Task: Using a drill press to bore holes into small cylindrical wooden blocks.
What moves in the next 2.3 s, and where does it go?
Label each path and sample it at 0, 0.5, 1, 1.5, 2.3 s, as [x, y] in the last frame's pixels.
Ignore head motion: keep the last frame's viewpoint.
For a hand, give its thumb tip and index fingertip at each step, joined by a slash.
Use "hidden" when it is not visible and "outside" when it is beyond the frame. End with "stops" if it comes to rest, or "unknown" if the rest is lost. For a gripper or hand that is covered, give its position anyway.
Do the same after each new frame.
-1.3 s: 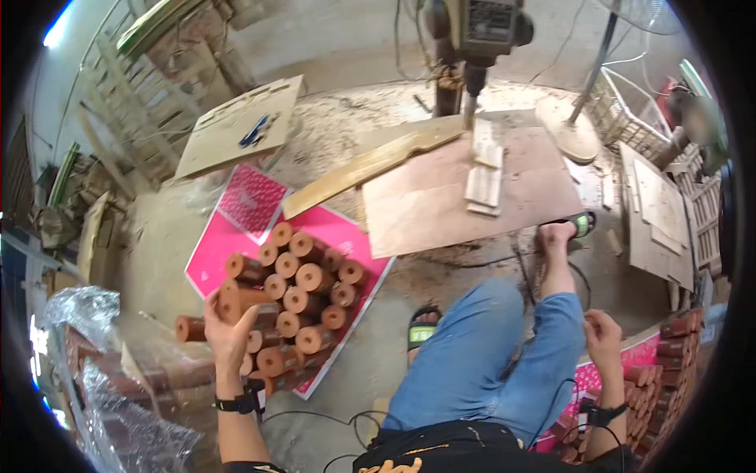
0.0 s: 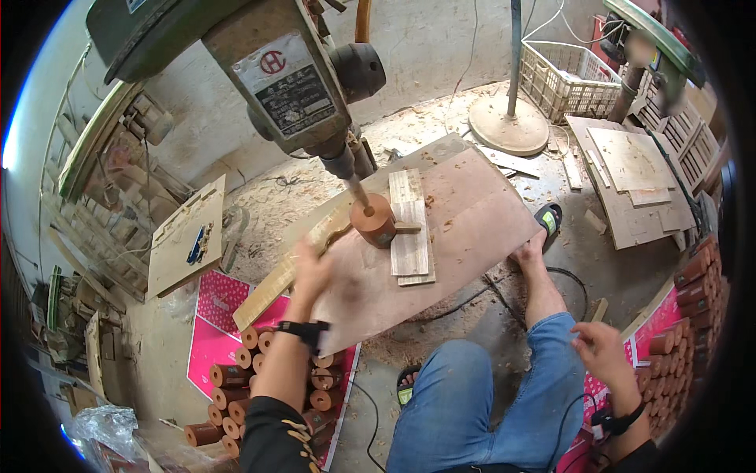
long notched wooden plank: [295, 264] [366, 300] [386, 290] stops
orange drill press feed handle: [363, 21] [363, 21] [363, 21] [428, 65] hidden
left hand: [329, 254]/[301, 233] [371, 363]/[371, 379] [407, 347]/[402, 344] [421, 347]/[399, 342] [424, 350]/[399, 345]
right hand: [578, 341]/[578, 328] [471, 78]/[467, 79] outside [475, 39]/[430, 57] [385, 8]/outside

